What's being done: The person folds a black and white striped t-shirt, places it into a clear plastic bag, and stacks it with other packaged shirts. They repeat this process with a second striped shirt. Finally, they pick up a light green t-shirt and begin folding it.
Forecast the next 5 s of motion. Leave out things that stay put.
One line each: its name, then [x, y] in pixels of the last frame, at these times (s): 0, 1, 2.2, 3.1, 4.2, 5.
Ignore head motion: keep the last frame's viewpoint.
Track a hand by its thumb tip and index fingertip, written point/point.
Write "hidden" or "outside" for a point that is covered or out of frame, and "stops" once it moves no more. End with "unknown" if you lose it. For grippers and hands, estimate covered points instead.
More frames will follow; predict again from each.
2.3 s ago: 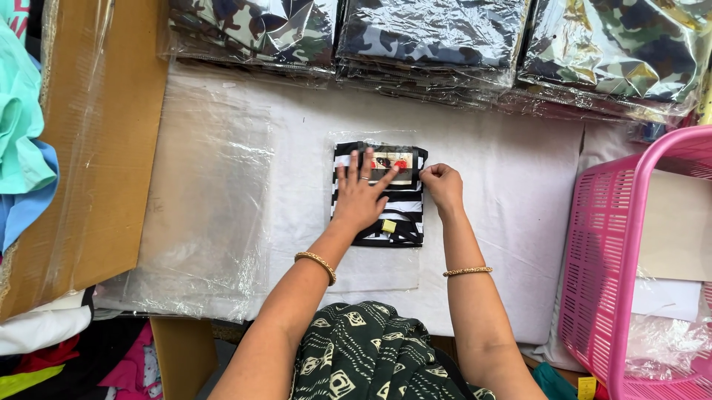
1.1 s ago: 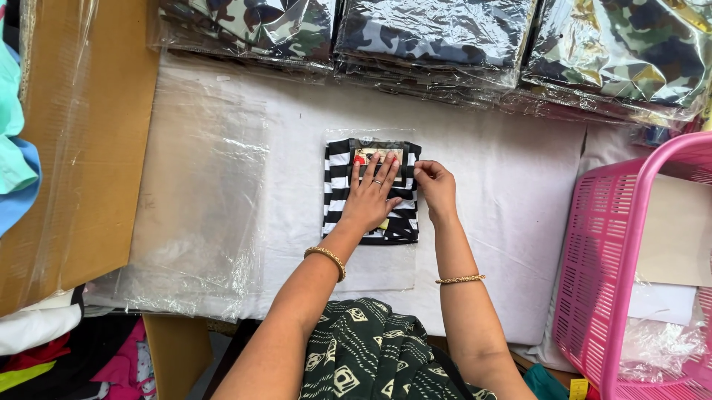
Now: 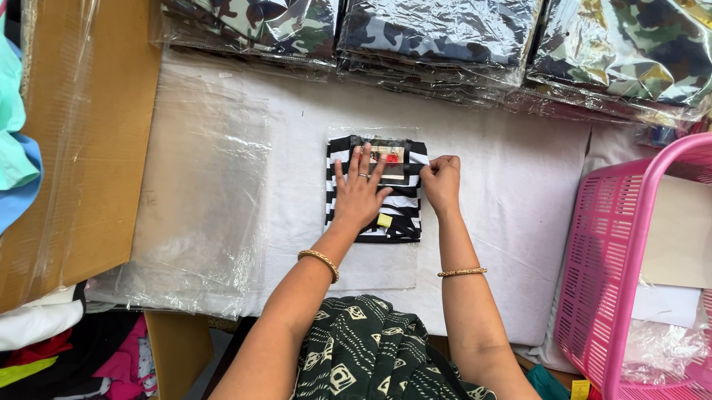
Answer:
black and white striped t-shirt: [375, 191] [374, 193] [386, 197] [377, 195] [385, 265] [374, 246]
clear plastic bag: [373, 208] [373, 208] [373, 208] [373, 208] [360, 158] [395, 181]
left hand: [390, 189]/[384, 154] [406, 274]/[416, 254] [395, 210]/[401, 180] [343, 217]/[336, 208] [349, 228]/[371, 217] [385, 269]/[419, 263]
right hand: [426, 166]/[428, 167] [453, 155]/[456, 139] [401, 219]/[419, 192] [406, 212]/[419, 210] [406, 290]/[397, 274] [389, 245]/[386, 236]

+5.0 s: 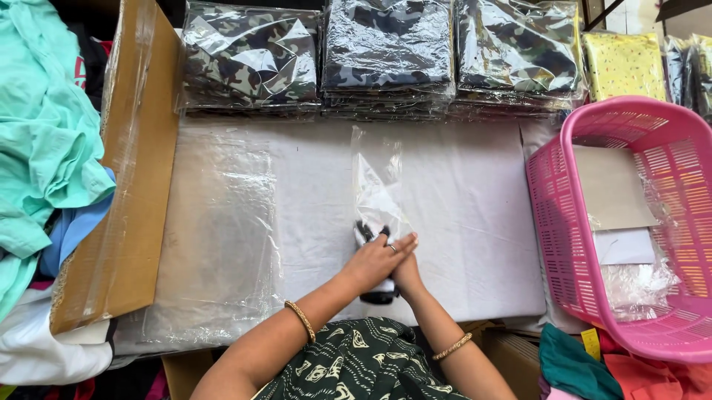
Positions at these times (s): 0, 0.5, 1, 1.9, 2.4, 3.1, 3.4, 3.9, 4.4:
black and white striped t-shirt: [375, 253] [442, 224] [394, 233] [387, 222] [397, 219] [396, 224] [389, 199] [389, 208] [383, 210]
clear plastic bag: [379, 191] [431, 192] [406, 214] [392, 227] [400, 223] [397, 231] [390, 221] [390, 221] [383, 224]
left hand: [390, 257]/[416, 239] [392, 259]/[422, 234] [370, 298]/[372, 278] [380, 280]/[364, 243] [380, 281]/[366, 246] [368, 282]/[365, 250] [370, 284]/[379, 258] [373, 286]/[376, 255] [352, 271]/[341, 241]
right hand: [388, 248]/[384, 243] [464, 226]/[447, 214] [399, 230]/[401, 220] [389, 229]/[393, 217] [397, 229]/[409, 211] [380, 269]/[380, 242] [380, 236]/[380, 225] [378, 239]/[374, 219] [360, 263]/[352, 243]

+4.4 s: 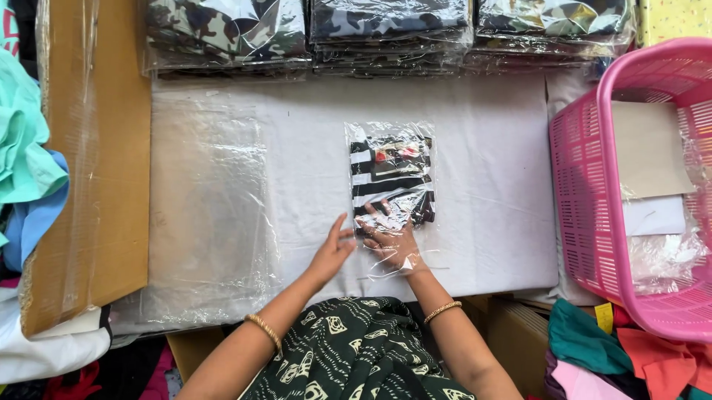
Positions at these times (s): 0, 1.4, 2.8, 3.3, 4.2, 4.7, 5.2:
black and white striped t-shirt: [392, 184] [404, 186] [395, 168] [393, 174] [389, 177] stops
left hand: [358, 248]/[346, 216] [390, 231]/[370, 197] [375, 215]/[360, 199] [367, 218]/[360, 205] [356, 215]/[357, 209] [366, 206]/[365, 186] [392, 218]/[399, 200]
right hand: [365, 240]/[358, 220] [411, 181]/[424, 157] [383, 212]/[394, 185] [402, 235]/[424, 210] [391, 260]/[393, 231] [393, 233]/[409, 206] [392, 232]/[403, 207]

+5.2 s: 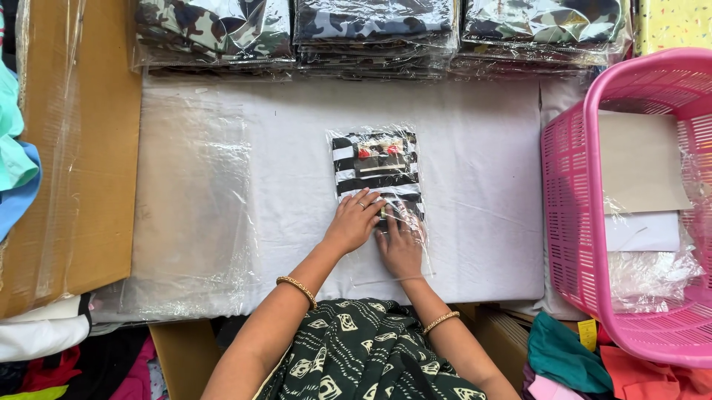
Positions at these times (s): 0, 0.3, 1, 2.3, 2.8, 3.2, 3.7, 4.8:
black and white striped t-shirt: [377, 180] [376, 179] [381, 184] [382, 201] [363, 177] [362, 181] [362, 169] [366, 170]
clear plastic bag: [378, 201] [377, 200] [381, 205] [384, 223] [364, 209] [362, 208] [360, 191] [369, 194]
left hand: [376, 218]/[384, 200] [381, 240]/[389, 212] [370, 246]/[384, 225] [354, 269]/[351, 256] [324, 241]/[324, 238] [339, 205]/[331, 200] [410, 232]/[403, 200] [357, 253]/[353, 223]
right hand: [377, 232]/[389, 208] [379, 241]/[395, 217] [389, 254]/[381, 236] [422, 263]/[419, 263] [400, 251]/[400, 257] [393, 211]/[405, 200] [413, 222]/[409, 212] [352, 159]/[348, 145]

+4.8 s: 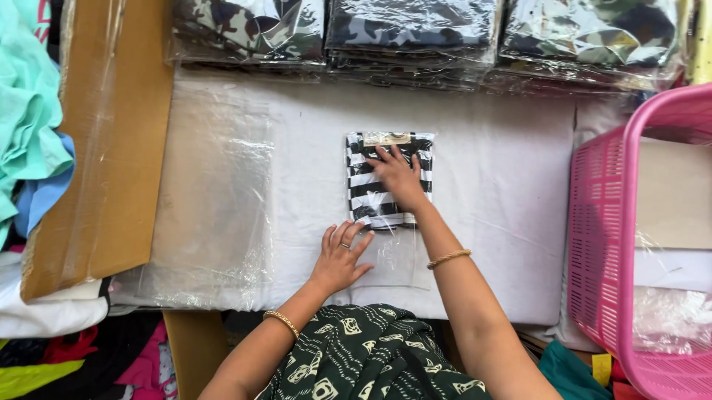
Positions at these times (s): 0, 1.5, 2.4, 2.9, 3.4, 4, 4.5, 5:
black and white striped t-shirt: [389, 181] [390, 191] [399, 195] [396, 197] [396, 195] [389, 183] [381, 194] [378, 205]
clear plastic bag: [389, 206] [388, 212] [397, 214] [395, 213] [394, 212] [388, 207] [381, 194] [378, 205]
left hand: [372, 264]/[371, 233] [358, 210]/[362, 221] [366, 208]/[354, 186] [401, 194]/[406, 174] [401, 203]/[403, 170] [338, 268]/[354, 244] [345, 223]/[346, 228] [334, 221]/[321, 209]
right hand: [376, 170]/[373, 155] [356, 253]/[351, 233] [385, 238]/[408, 221] [362, 241]/[364, 217] [388, 276]/[410, 251] [432, 264]/[416, 245] [419, 235]/[417, 234] [413, 226]/[421, 235]

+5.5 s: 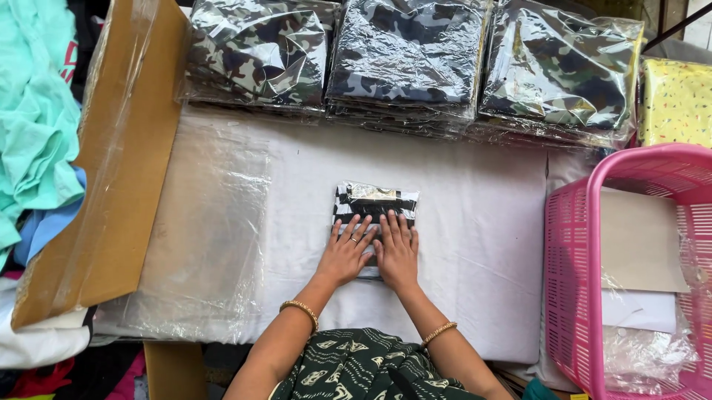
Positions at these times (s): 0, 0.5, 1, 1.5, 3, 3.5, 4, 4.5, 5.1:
black and white striped t-shirt: [374, 231] [377, 234] [380, 229] [400, 228] [365, 221] [369, 214] [358, 211] [282, 24] [280, 49]
clear plastic bag: [374, 231] [377, 236] [379, 230] [400, 227] [365, 222] [369, 214] [358, 211] [282, 24] [280, 49]
left hand: [372, 255]/[376, 228] [372, 253]/[373, 223] [373, 252]/[375, 223] [384, 260]/[397, 244] [360, 219]/[351, 188] [312, 213]/[314, 207] [334, 226]/[334, 209] [251, 48]/[250, 19] [242, 39]/[211, 13]
right hand: [380, 241]/[384, 218] [380, 245]/[389, 217] [382, 239]/[392, 212] [490, 244]/[481, 229] [368, 217]/[374, 190] [442, 227]/[436, 220] [432, 250]/[434, 241] [381, 270]/[390, 245] [376, 262]/[384, 237]

